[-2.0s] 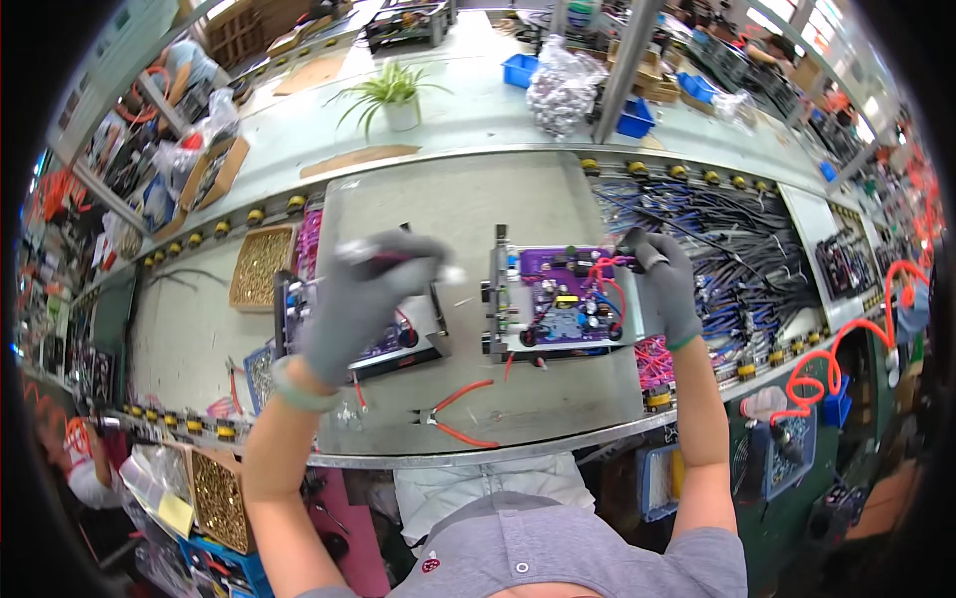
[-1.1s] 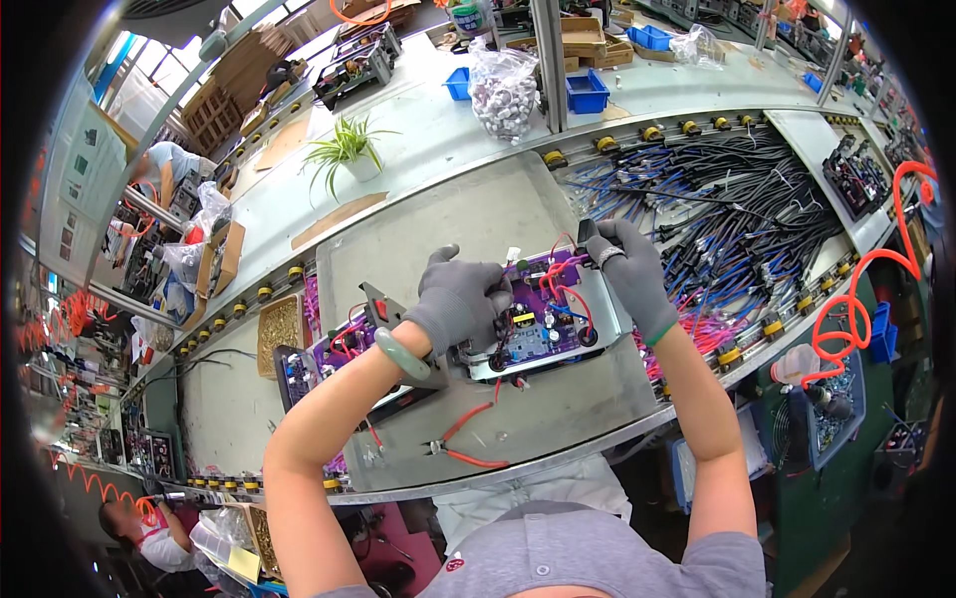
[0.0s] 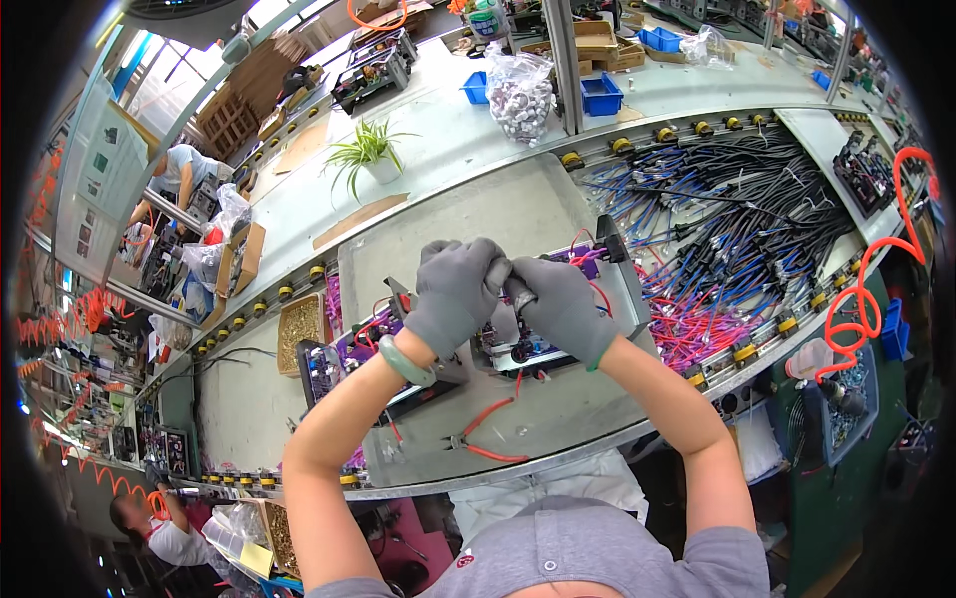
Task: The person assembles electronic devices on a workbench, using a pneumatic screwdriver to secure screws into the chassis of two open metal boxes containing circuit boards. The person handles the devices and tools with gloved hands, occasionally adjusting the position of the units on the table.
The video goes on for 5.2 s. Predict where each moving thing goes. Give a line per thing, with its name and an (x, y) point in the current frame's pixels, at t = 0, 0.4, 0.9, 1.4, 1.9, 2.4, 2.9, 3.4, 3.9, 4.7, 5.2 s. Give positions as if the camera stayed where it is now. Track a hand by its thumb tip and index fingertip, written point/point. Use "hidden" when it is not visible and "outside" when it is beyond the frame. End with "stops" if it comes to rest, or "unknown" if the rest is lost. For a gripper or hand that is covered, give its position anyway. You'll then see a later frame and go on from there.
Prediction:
open metal chassis with purple circuit board: (559, 308) (555, 309) (555, 310) (553, 295) (545, 296) stops
open metal chassis with purple circuit board: (370, 356) (370, 356) (370, 356) (370, 356) (370, 356) (370, 356) (397, 355) (407, 368) (364, 397) stops
black power cable with blue leads: hidden hidden hidden hidden hidden (728, 256) (731, 255) (422, 402) (414, 389) (417, 391) (423, 391)
left hand: (505, 262)/(496, 261) (485, 291)/(464, 299) (486, 295)/(469, 304) (478, 299)/(464, 303) (461, 296)/(456, 285) (287, 391)/(275, 371) (390, 409)/(376, 397) (387, 422)/(373, 409) (295, 426)/(274, 400) (423, 399)/(412, 378) (431, 397)/(420, 384)
right hand: (518, 286)/(514, 273) (521, 279)/(514, 275) (521, 289)/(515, 282) (515, 346)/(497, 323) (586, 381)/(586, 378) (728, 277)/(721, 257) (724, 266)/(726, 261) (456, 397)/(438, 380) (450, 383)/(444, 372) (454, 379)/(459, 371) (467, 378)/(461, 369)

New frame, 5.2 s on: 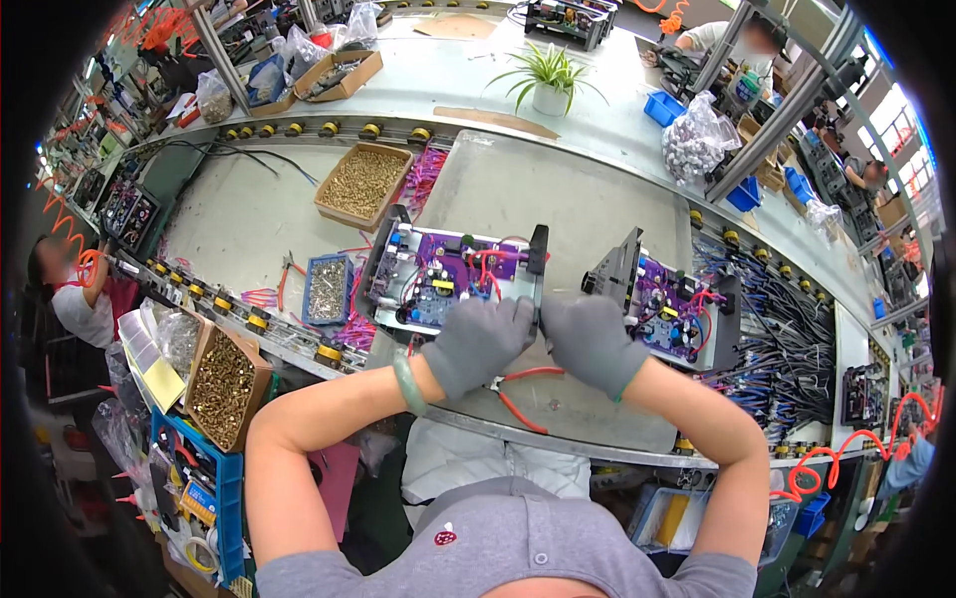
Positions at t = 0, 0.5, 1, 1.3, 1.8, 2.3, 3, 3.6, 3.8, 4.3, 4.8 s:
open metal chassis with purple circuit board: (456, 280) (456, 280) (456, 280) (456, 280) (458, 286) (461, 283) (456, 282) (458, 281) (458, 281) (456, 280) (501, 279)
black power cable with blue leads: (538, 317) (563, 315) (559, 328) stops
left hand: (519, 325)/(521, 307) (427, 293)/(425, 282) (523, 247)/(524, 250) (539, 252)/(530, 249) (497, 272)/(491, 269) (501, 273)/(495, 271) (522, 274)/(515, 262) (502, 264)/(497, 260) (500, 268)/(495, 263) (499, 270)/(497, 264) (474, 263)/(479, 244)
right hand: (557, 328)/(562, 317) (591, 337)/(588, 302) (543, 245)/(533, 198) (556, 249)/(562, 249) (534, 292)/(549, 251) (535, 293)/(553, 246) (532, 255)/(542, 249) (528, 288)/(554, 244) (530, 290)/(553, 242) (528, 292)/(551, 244) (547, 328)/(567, 257)

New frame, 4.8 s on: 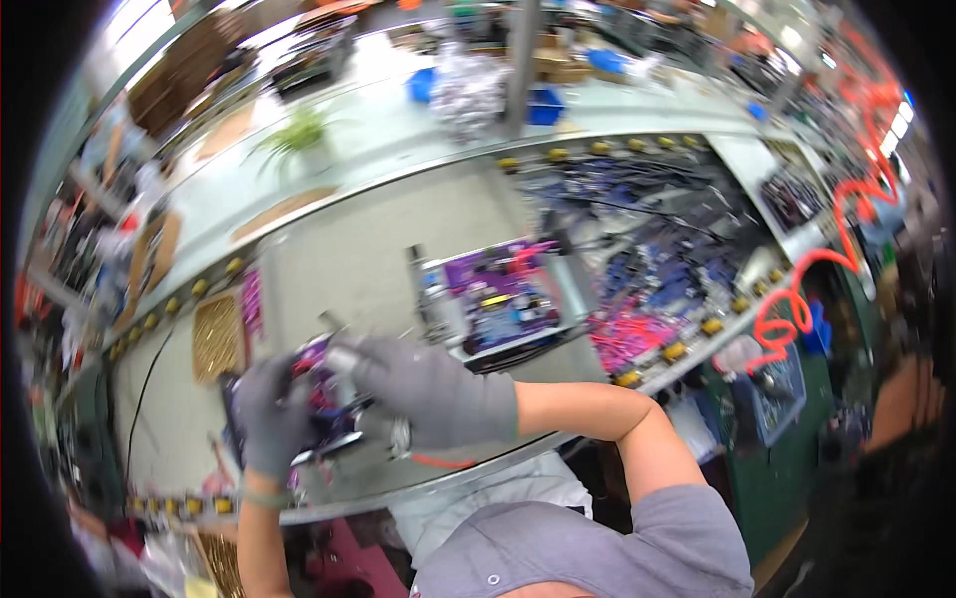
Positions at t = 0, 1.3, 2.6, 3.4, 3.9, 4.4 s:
left hand: (302, 380)/(294, 363) (478, 249)/(489, 227) (532, 308)/(531, 297) (556, 242)/(552, 242) (533, 268)/(524, 261) (526, 268)/(520, 263)
right hand: (370, 415)/(334, 353) (601, 293)/(595, 270) (601, 296)/(591, 267) (575, 235)/(574, 220) (559, 254)/(556, 233) (562, 255)/(554, 235)

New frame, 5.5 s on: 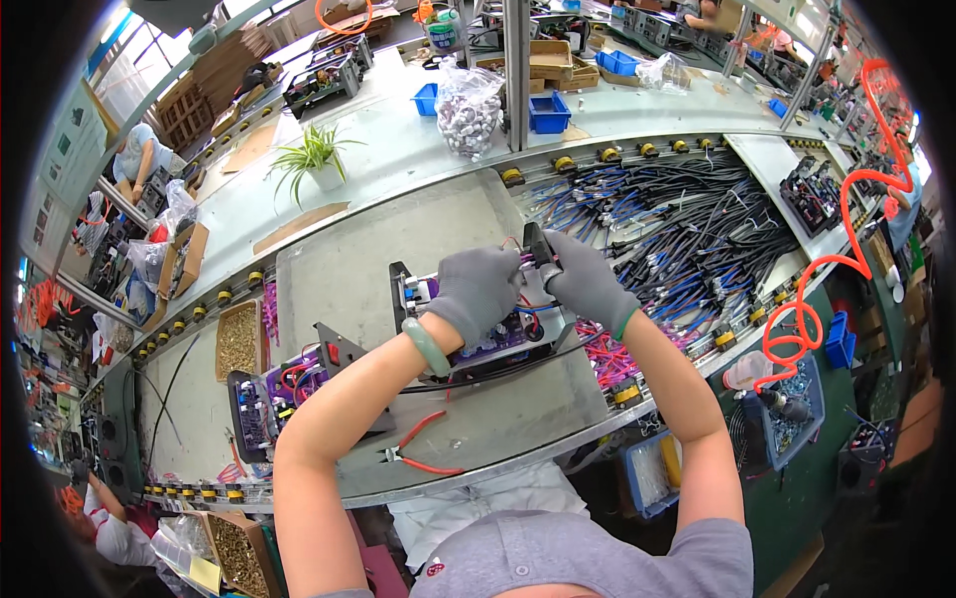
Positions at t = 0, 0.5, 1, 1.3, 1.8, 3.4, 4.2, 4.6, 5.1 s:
open metal chassis with purple circuit board: (484, 311) (484, 314) (480, 315) (471, 313) (462, 262) (478, 316) stops
open metal chassis with purple circuit board: (299, 392) (299, 392) (299, 392) (323, 403) (318, 325) (323, 390) stops
pneumatic screwdriver with orange coiled hose: (786, 407) (786, 407) (786, 407) (786, 407) (786, 407) (786, 407) (805, 389) (732, 408) (412, 481)
left hand: (517, 273)/(507, 275) (519, 274)/(518, 268) (206, 365)/(203, 340) (313, 448)/(287, 420) (278, 349)/(273, 350) (227, 529)/(222, 526) (212, 509)/(200, 497) (280, 449)/(307, 444) (363, 417)/(386, 430)
right hand: (550, 266)/(541, 241) (548, 270)/(548, 253) (560, 257)/(558, 226) (492, 354)/(481, 323) (445, 208)/(453, 202) (798, 380)/(819, 360) (793, 390)/(810, 375) (681, 394)/(709, 336) (404, 508)/(383, 418)

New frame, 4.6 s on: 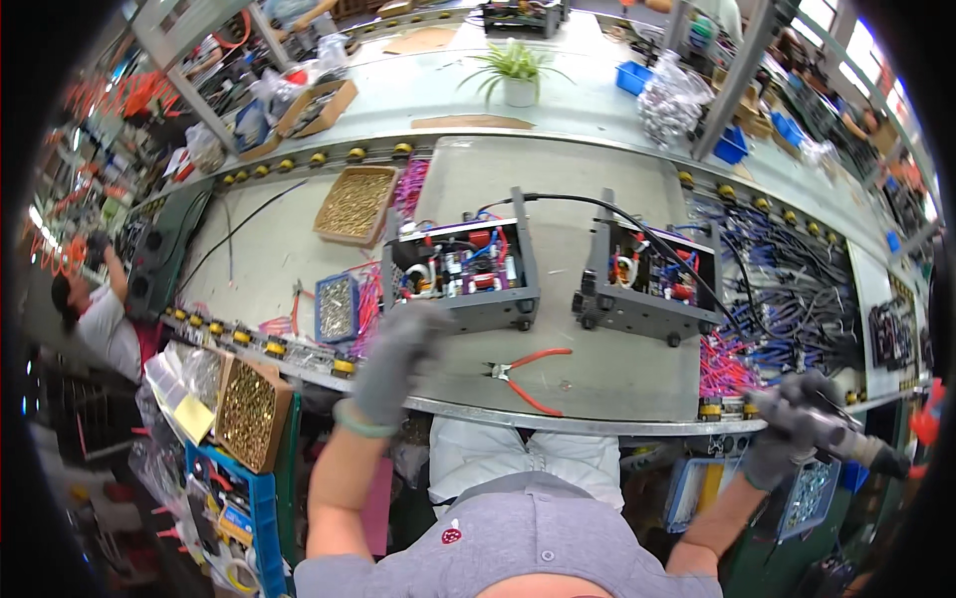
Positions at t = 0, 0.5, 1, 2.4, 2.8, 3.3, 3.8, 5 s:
pneumatic screwdriver with orange coiled hose: (825, 429) (675, 377) (651, 360) (533, 227) (533, 225) (536, 227) (536, 224) (533, 173)
left hand: (419, 314)/(444, 321) (519, 318)/(540, 340) (497, 320)/(518, 330) (435, 266)/(415, 260) (435, 268)/(415, 256) (425, 276)/(409, 270) (432, 268)/(419, 255) (436, 259)/(435, 258)
right hand: (794, 405)/(822, 371) (653, 404)/(677, 306) (641, 355)/(661, 293) (519, 219)/(509, 203) (515, 220)/(506, 206) (514, 221)/(506, 205) (515, 222)/(508, 207) (485, 184)/(498, 156)

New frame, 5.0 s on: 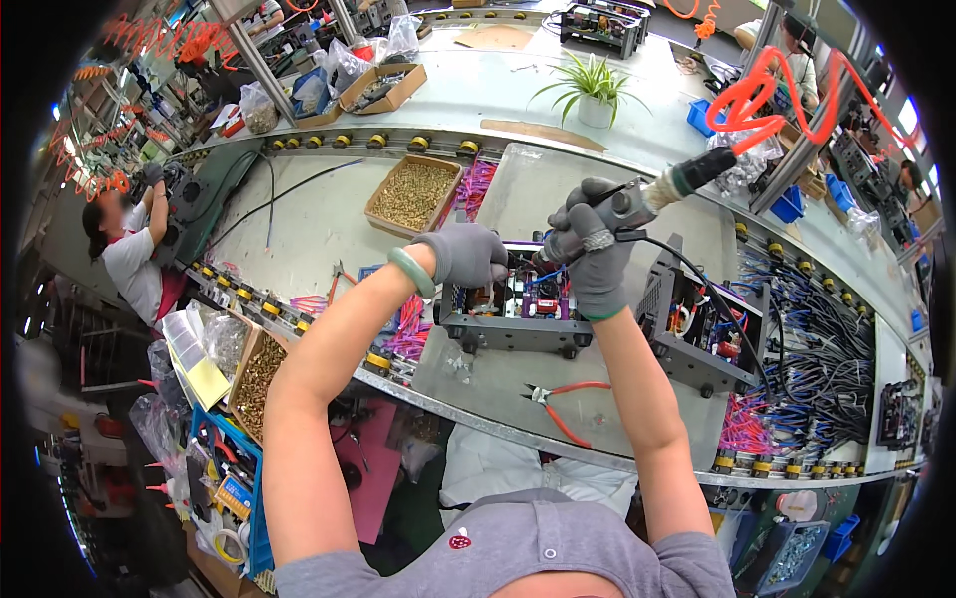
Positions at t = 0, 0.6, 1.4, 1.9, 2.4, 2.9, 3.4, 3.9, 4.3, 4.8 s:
pneumatic screwdriver with orange coiled hose: (620, 209) (564, 198) (687, 300) (706, 434) (715, 414) (719, 380) (674, 303) (537, 258) (529, 228) (727, 396)
left hand: (499, 271)/(496, 269) (504, 271)/(496, 266) (505, 379)/(523, 377) (539, 367)/(559, 389) (503, 363)/(523, 378) (497, 279)/(491, 279) (489, 314)/(483, 313) (485, 312)/(483, 307) (495, 304)/(485, 294) (526, 387)/(546, 389)
right hand: (572, 211)/(588, 184) (507, 215)/(522, 192) (584, 312)/(605, 253) (671, 441)/(677, 379) (701, 420)/(714, 347) (697, 378)/(711, 320) (614, 308)/(646, 250) (478, 294)/(482, 256) (482, 267)/(492, 232) (684, 408)/(696, 345)

